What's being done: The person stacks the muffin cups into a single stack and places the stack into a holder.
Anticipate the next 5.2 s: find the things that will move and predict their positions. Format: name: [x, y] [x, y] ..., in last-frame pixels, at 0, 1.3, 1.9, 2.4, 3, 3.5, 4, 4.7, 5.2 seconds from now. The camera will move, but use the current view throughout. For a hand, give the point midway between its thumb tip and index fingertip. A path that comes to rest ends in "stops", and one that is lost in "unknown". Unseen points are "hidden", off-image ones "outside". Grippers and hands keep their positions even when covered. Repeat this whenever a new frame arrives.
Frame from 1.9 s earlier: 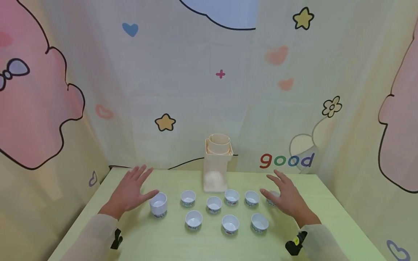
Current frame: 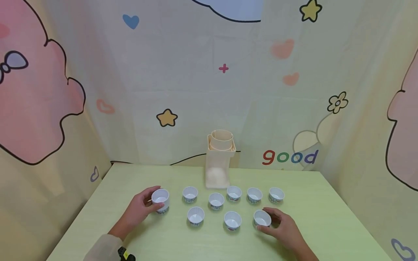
white patterned muffin cup: [262, 220] [258, 214] [241, 206] [222, 203] [202, 199] [184, 196] [171, 192] [162, 192] [161, 194]
right hand: [258, 211] [254, 206] [239, 199] [223, 196] [203, 192] [188, 189] [176, 186] [167, 186] [166, 188]

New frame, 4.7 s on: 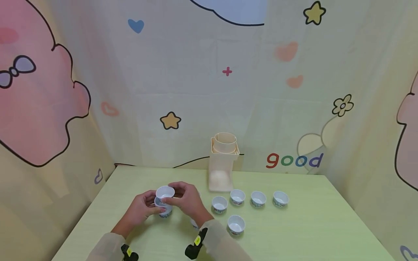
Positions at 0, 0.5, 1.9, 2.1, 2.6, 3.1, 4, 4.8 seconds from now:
right hand: [170, 189] [169, 191] [172, 194] [176, 193] [194, 190] [220, 195] [234, 211] [235, 216]

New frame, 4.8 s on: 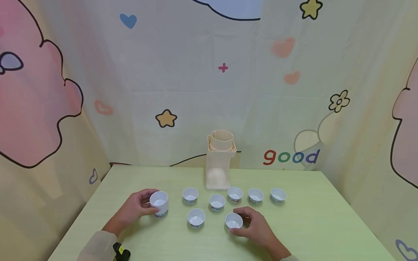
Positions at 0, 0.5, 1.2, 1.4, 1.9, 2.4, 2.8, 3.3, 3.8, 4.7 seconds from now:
white patterned muffin cup: [234, 223] [234, 223] [234, 221] [232, 221] [226, 215] [217, 210] [209, 206] [195, 203] [182, 197] [165, 192]
right hand: [232, 214] [233, 214] [233, 213] [232, 213] [226, 208] [217, 203] [210, 199] [199, 197] [187, 191] [170, 186]

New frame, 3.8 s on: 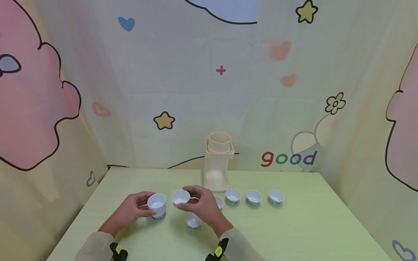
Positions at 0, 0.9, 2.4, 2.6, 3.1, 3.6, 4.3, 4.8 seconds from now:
white patterned muffin cup: [180, 199] [163, 194] [156, 200] stops
right hand: [185, 193] [168, 188] [162, 195] [162, 195] [162, 196] [170, 194] [191, 199] [198, 208]

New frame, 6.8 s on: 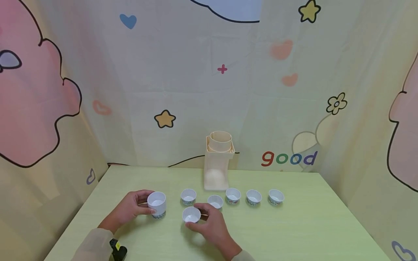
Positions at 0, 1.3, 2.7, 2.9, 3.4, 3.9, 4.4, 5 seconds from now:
white patterned muffin cup: [191, 216] [167, 195] [156, 196] [156, 197] stops
right hand: [194, 209] [171, 188] [161, 189] [162, 190] [163, 192] [163, 193] [168, 195] [197, 191]

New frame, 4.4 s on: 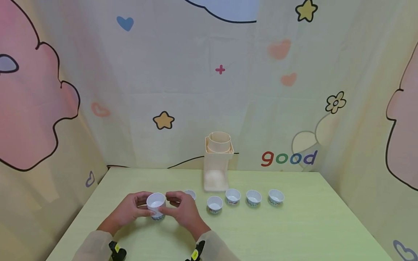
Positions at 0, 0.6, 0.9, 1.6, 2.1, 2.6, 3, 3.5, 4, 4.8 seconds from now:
right hand: [168, 196] [196, 192] [215, 188] [247, 183] [266, 180] [273, 186] [273, 189] [273, 191] [274, 191] [269, 188]

